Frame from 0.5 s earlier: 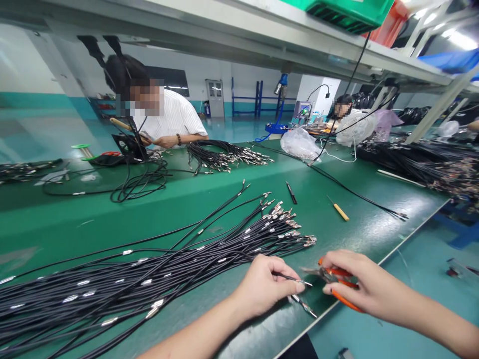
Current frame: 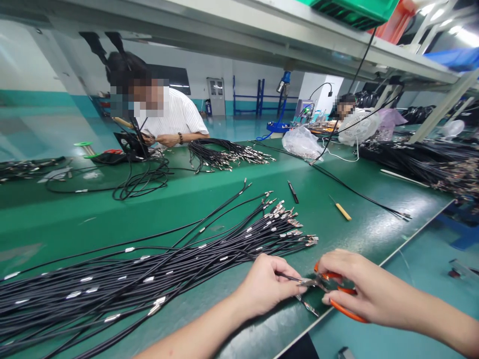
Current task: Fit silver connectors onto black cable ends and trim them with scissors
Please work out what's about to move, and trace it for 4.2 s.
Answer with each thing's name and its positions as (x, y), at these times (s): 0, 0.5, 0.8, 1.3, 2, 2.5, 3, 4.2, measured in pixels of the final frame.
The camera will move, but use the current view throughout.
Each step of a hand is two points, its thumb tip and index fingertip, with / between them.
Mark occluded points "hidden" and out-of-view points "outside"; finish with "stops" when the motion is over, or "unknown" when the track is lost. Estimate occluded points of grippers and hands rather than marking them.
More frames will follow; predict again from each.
orange-handled scissors: (332, 289) (331, 289) (332, 287) (331, 287) (331, 286) (322, 224) (300, 229) (305, 233)
black cable with silver connector: (289, 278) (288, 277) (288, 275) (287, 276) (287, 274) (287, 269) (281, 259) (278, 248)
left hand: (310, 291)/(306, 287) (311, 293)/(306, 287) (312, 290)/(306, 286) (313, 289)/(306, 285) (310, 286)/(305, 284) (305, 276)/(301, 276) (298, 264)/(295, 266) (286, 249)/(293, 258)
right hand: (332, 293)/(327, 289) (329, 292)/(328, 289) (328, 291)/(328, 289) (327, 291)/(325, 288) (323, 288)/(326, 290) (327, 223)/(323, 222) (305, 245)/(294, 241) (323, 236)/(313, 231)

